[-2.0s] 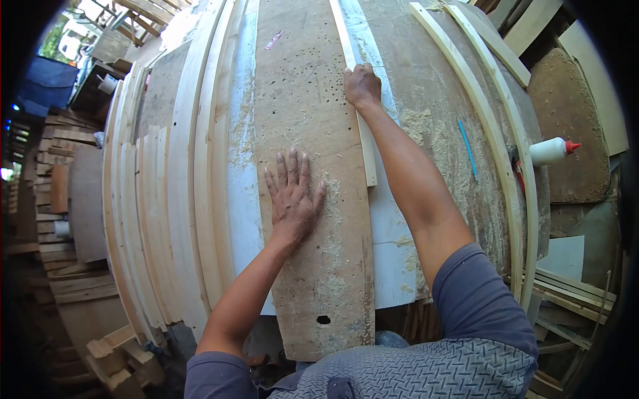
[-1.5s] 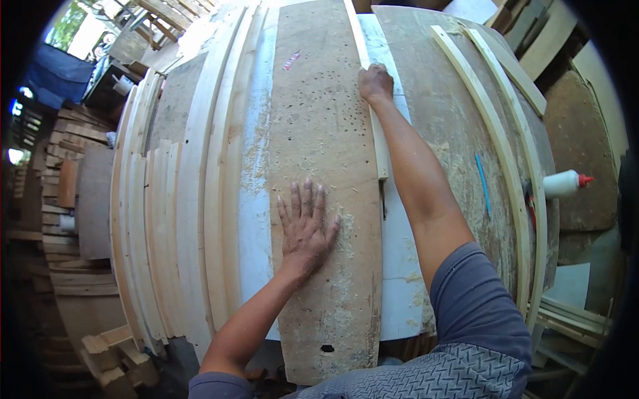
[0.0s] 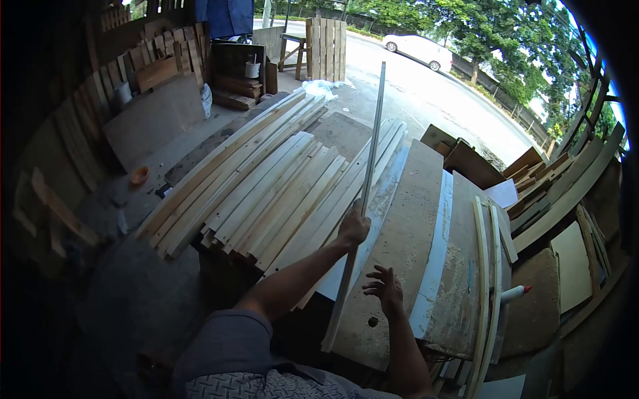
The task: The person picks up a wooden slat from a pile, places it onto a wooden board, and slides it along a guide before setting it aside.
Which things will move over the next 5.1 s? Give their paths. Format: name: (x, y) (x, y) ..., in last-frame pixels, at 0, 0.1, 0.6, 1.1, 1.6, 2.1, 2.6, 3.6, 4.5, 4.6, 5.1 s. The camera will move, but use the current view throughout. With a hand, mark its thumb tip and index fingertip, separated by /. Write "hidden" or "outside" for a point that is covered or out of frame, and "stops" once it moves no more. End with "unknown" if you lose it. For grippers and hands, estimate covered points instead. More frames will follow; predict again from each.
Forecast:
long pale wooden slat: (367, 185) (329, 181) (211, 163) (277, 156) (277, 156) hidden hidden hidden hidden hidden hidden
long pale wooden slat: (482, 279) (482, 279) (482, 279) (482, 279) (479, 295) (452, 307) (430, 287) (422, 281) (416, 281) (415, 280) (404, 285)
left hand: (365, 219)/(356, 200) (330, 203)/(322, 186) (206, 186)/(205, 170) (246, 192)/(248, 168) (326, 222)/(330, 205) (415, 302)/(421, 289) (430, 322)/(434, 305) (423, 307)/(428, 282) (426, 299)/(431, 276) (427, 297)/(432, 273) (432, 279)/(436, 257)
right hand: (394, 269)/(375, 269) (394, 278)/(377, 279) (432, 346)/(421, 348) (465, 365)/(471, 363) (472, 370)/(480, 366) (435, 380)/(429, 382) (402, 383)/(396, 385) (381, 379)/(392, 375) (394, 367)/(400, 363) (396, 364)/(401, 360) (405, 344)/(410, 341)

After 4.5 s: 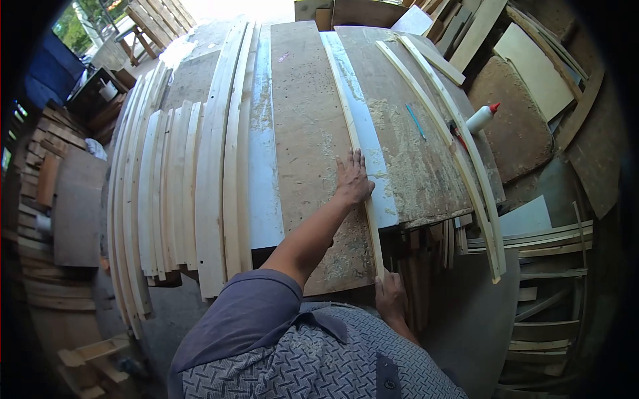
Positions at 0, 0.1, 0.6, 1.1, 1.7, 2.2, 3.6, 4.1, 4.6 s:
long pale wooden slat: (359, 160) (359, 158) (361, 164) (354, 140) (352, 121) (347, 107) (346, 102) (343, 95) (339, 86)
left hand: (370, 182)/(360, 153) (370, 179)/(359, 150) (365, 154)/(355, 128) (358, 125)/(348, 103) (325, 130)/(314, 116) (345, 145)/(353, 128) (334, 132)/(324, 112) stops
right hand: (379, 279)/(384, 270) (379, 275)/(383, 266) (376, 247)/(380, 239) (369, 210)/(374, 204) (359, 164)/(363, 165) (352, 136)/(355, 138) (352, 135)/(356, 138) (345, 112)/(350, 116) (340, 94)/(344, 99)

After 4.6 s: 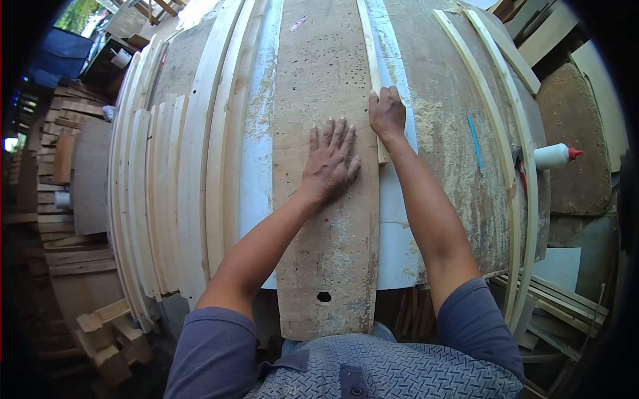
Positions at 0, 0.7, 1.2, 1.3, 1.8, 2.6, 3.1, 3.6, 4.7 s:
long pale wooden slat: (374, 75) (364, 20) (419, 75) (420, 120) (160, 218) (98, 218) (93, 216) hidden hidden
long pale wooden slat: (501, 145) (501, 145) (501, 145) (501, 145) (501, 145) (501, 145) (492, 159) (486, 189) (424, 176)
left hand: (356, 158)/(350, 125) (354, 154)/(349, 122) (354, 160)/(352, 133) (361, 178)/(360, 151) (186, 253)/(190, 244) (118, 250)/(101, 241) (128, 254)/(111, 240) (231, 271)/(217, 246) (408, 259)/(403, 219)
right hand: (373, 91)/(380, 98) (366, 45)/(375, 50) (451, 169)/(440, 179) (447, 234)/(429, 241) (282, 335)/(277, 325) (428, 332)/(433, 328) (504, 300)/(518, 290) (478, 335)/(470, 338) (371, 377)/(379, 369)

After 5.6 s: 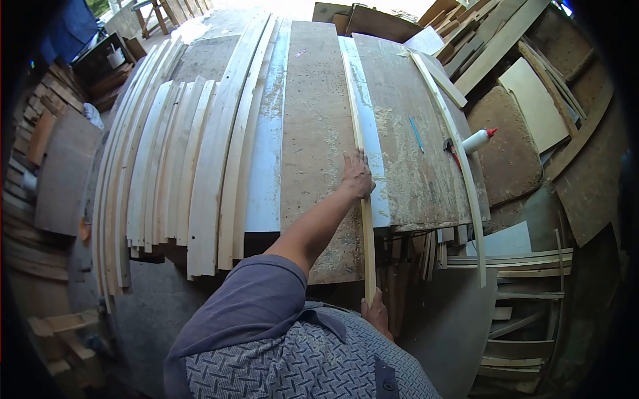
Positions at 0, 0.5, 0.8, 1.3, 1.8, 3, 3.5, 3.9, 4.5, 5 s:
long pale wooden slat: (363, 175) (366, 167) (370, 159) (375, 148) (367, 139) (384, 127) (367, 114) (364, 110) (355, 96) (351, 85)
left hand: (371, 182)/(363, 153) (370, 177)/(363, 150) (369, 170)/(363, 143) (367, 149)/(362, 124) (363, 124)/(358, 103) unknown
right hand: (365, 300)/(375, 289) (368, 288)/(374, 281) (370, 278)/(375, 270) (372, 252)/(377, 246) (370, 219)/(372, 219) (365, 204)/(369, 203) (364, 181)/(366, 184) (359, 158)/(362, 159) (354, 125)/(358, 129) (351, 105)/(355, 110)

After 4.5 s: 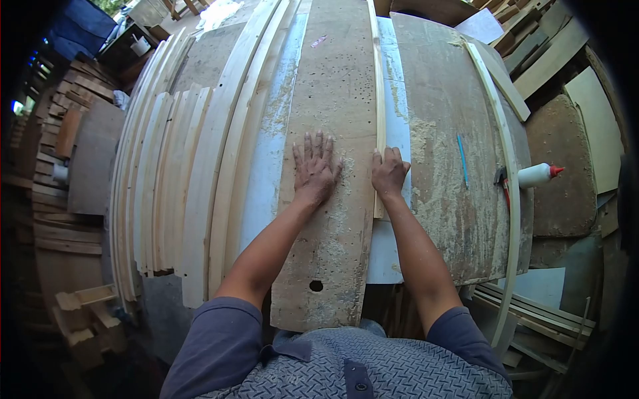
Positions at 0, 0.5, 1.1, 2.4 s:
long pale wooden slat: (380, 110) (379, 88) (377, 67) (419, 94)
right hand: (377, 151)/(382, 154) (377, 119)/(383, 124) (376, 99)/(383, 104) (444, 171)/(436, 184)

